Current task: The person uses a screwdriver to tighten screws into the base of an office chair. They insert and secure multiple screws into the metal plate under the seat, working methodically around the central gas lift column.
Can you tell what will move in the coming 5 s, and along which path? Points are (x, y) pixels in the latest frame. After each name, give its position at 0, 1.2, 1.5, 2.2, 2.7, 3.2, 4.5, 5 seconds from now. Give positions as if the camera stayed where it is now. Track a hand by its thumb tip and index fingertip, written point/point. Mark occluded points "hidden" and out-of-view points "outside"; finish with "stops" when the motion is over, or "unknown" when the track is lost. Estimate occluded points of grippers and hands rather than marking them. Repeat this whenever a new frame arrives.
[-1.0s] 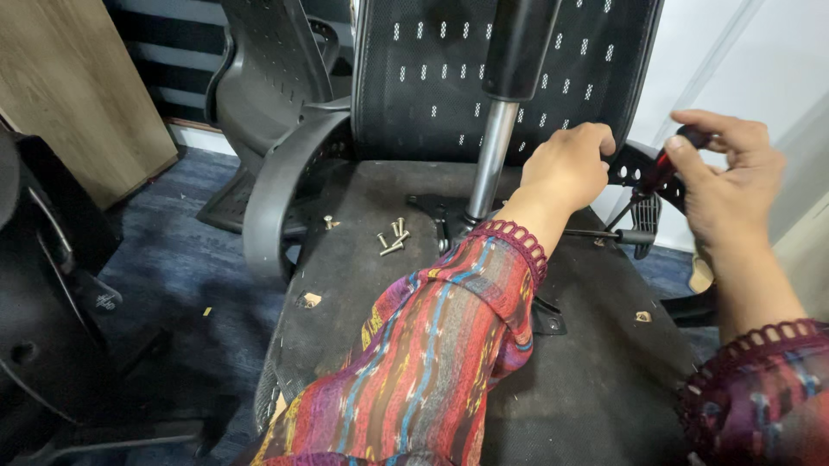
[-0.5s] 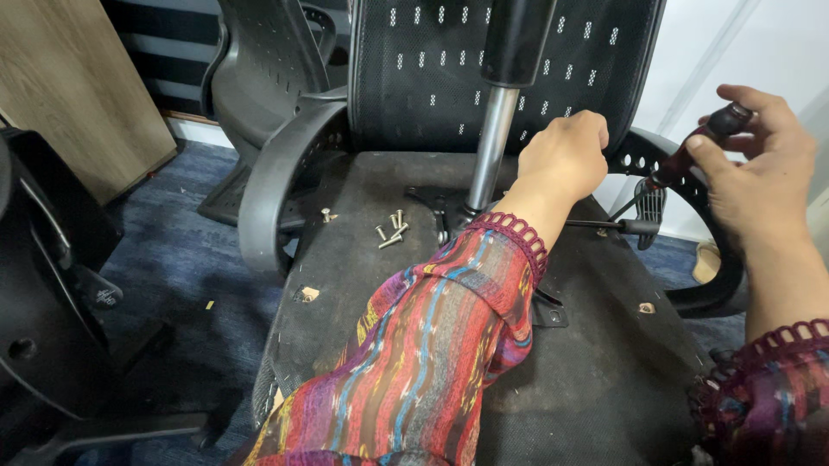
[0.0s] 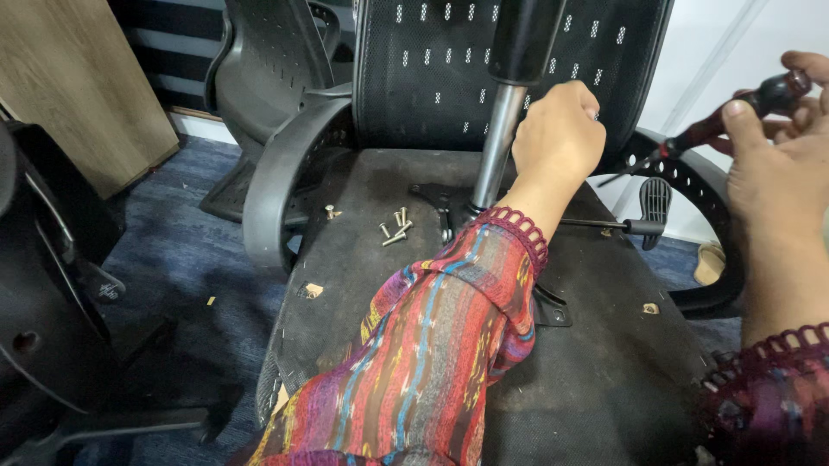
red and black screwdriver: (702, 132) (527, 213) (523, 215) (548, 280) stops
left hand: (585, 114)/(593, 112) (499, 153)/(459, 149) (512, 172)/(481, 147) (570, 197)/(550, 199) (579, 206)/(566, 183) (581, 200)/(567, 190) stops
right hand: (735, 115)/(789, 66) (548, 260)/(563, 254) (546, 261)/(551, 260) (604, 214)/(608, 208) (581, 227)/(588, 214) (587, 217)/(596, 210) (605, 222)/(602, 218) (589, 222)/(591, 227)

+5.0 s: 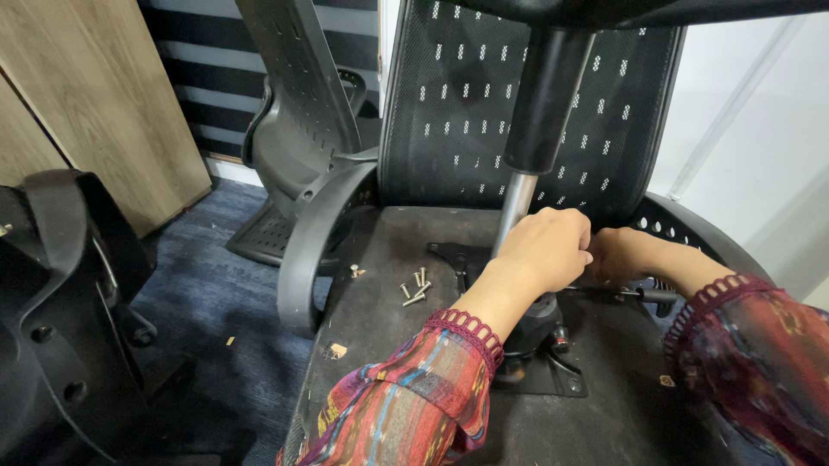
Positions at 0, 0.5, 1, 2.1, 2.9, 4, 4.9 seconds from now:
right hand: (600, 273)/(602, 278) (605, 278)/(603, 282) (619, 285)/(608, 279) (628, 278)/(626, 278) (616, 280)/(615, 274) (609, 270)/(612, 266) (610, 273)/(614, 270)

